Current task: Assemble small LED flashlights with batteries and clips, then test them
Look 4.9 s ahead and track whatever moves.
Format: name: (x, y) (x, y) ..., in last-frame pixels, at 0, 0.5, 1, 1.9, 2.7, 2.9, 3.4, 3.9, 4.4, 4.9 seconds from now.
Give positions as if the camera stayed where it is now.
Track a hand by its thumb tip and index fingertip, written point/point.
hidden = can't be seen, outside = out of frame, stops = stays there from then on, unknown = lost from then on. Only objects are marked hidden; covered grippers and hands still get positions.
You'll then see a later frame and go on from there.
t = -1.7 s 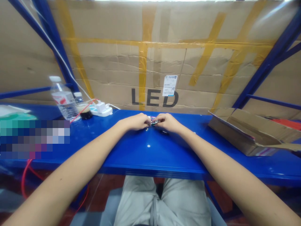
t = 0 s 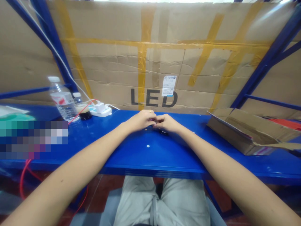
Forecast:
small black LED flashlight: (157, 122) (155, 122) (155, 123) (154, 123) (153, 115) (153, 113) (154, 114) (155, 116) (154, 119) (156, 119)
left hand: (155, 123)/(156, 124) (145, 131)/(147, 130) (152, 122)/(152, 122) (155, 126)/(157, 123) (152, 111)/(155, 107) (155, 115)/(156, 112) (156, 117)/(156, 116) (156, 115)/(156, 119) (158, 120)/(156, 122) (158, 120)/(158, 122)
right hand: (153, 126)/(153, 126) (154, 128)/(154, 124) (153, 129)/(155, 124) (154, 129)/(155, 124) (162, 122)/(162, 122) (158, 113)/(161, 114) (159, 115)/(159, 115) (158, 117)/(161, 122) (157, 121)/(163, 124) (159, 121)/(165, 123)

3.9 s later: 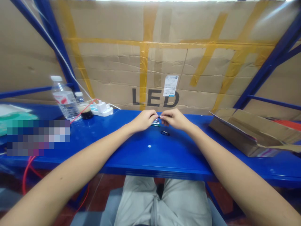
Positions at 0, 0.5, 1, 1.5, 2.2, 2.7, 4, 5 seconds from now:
black carabiner clip: (165, 133) (165, 133) (165, 133) (165, 133) (163, 132) (161, 124) (161, 122) hidden
left hand: (158, 115)/(157, 119) (159, 120)/(158, 122) (160, 120)/(159, 122) (159, 119)/(159, 122) (153, 114)/(155, 114) (158, 121)/(154, 122) (154, 118)/(156, 120) (157, 122)/(156, 117)
right hand: (160, 117)/(162, 122) (159, 121)/(165, 124) (161, 121)/(166, 123) (163, 120)/(165, 121) (166, 136)/(166, 133) (157, 125)/(160, 124) (158, 120)/(165, 120) (160, 120)/(164, 122)

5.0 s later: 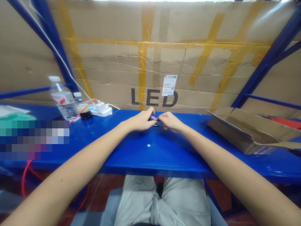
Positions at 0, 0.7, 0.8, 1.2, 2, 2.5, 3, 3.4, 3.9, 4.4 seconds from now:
small black LED flashlight: (152, 117) (151, 116) (151, 116) (149, 112) (149, 111) (154, 112) (154, 115) (152, 115) (146, 124) (146, 122)
black carabiner clip: hidden hidden hidden hidden hidden hidden (161, 122) (160, 129) (155, 134) (156, 133)
left hand: (156, 121)/(155, 117) (153, 117)/(155, 117) (153, 118)/(155, 117) (152, 114)/(153, 112) (153, 113)/(153, 111) (153, 110)/(152, 109) (155, 115)/(154, 113) (140, 94)/(153, 101) (135, 95)/(153, 103) (136, 95)/(153, 104)
right hand: (159, 120)/(163, 122) (159, 119)/(159, 124) (159, 119)/(159, 123) (158, 114)/(161, 121) (158, 116)/(157, 117) (155, 116)/(154, 115) (155, 117)/(156, 120) (151, 117)/(151, 118) (146, 124)/(144, 125) (147, 123)/(144, 124)

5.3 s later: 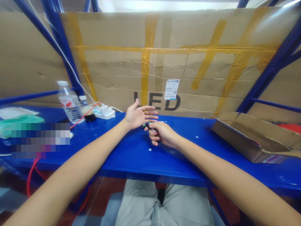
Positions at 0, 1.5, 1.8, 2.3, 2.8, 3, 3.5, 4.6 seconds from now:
black carabiner clip: (158, 137) (159, 137) (159, 137) (159, 137) (160, 137) (160, 137) (160, 138) (159, 130)
left hand: (138, 99)/(155, 107) (138, 98)/(155, 107) (138, 99)/(155, 107) (138, 98)/(154, 108) (138, 97)/(155, 109) (138, 98)/(155, 109) (139, 98)/(155, 109) (149, 129)/(148, 128)
right hand: (148, 126)/(146, 128) (148, 126)/(147, 126) (149, 126)/(147, 126) (149, 126)/(147, 127) (149, 126)/(149, 127) (149, 126)/(149, 127) (149, 126)/(149, 127) (162, 133)/(159, 128)

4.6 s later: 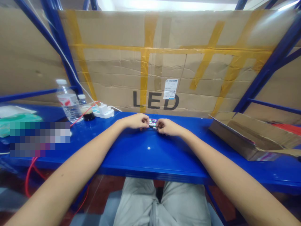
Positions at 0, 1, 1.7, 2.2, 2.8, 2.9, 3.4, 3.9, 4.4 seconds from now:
small black LED flashlight: (150, 128) (146, 129) (146, 129) (146, 129) (150, 129) (150, 129) (151, 125) (153, 120) (152, 123)
left hand: (148, 128)/(147, 127) (140, 120)/(136, 120) (137, 122)/(135, 122) (138, 123)/(137, 122) (150, 127)/(148, 128) (150, 130)/(149, 129) (152, 128)/(151, 127) (156, 121)/(157, 122) (157, 127)/(155, 124)
right hand: (161, 132)/(157, 128) (166, 122)/(165, 123) (164, 128)/(164, 127) (164, 128)/(164, 127) (164, 129)/(164, 127) (164, 129)/(164, 127) (161, 118)/(163, 122) (156, 123)/(158, 124) (154, 127)/(159, 127)

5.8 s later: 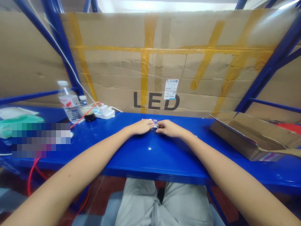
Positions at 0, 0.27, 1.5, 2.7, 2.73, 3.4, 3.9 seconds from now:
small black LED flashlight: hidden hidden (148, 128) (141, 133) stops
left hand: (154, 125)/(152, 131) (155, 126)/(154, 130) (147, 130)/(149, 131) (147, 127)/(145, 127) stops
right hand: (156, 131)/(160, 132) (157, 131)/(159, 132) (160, 132)/(160, 132) (155, 134)/(156, 133) (155, 134)/(156, 133) (156, 127)/(156, 130) (166, 133)/(161, 132)

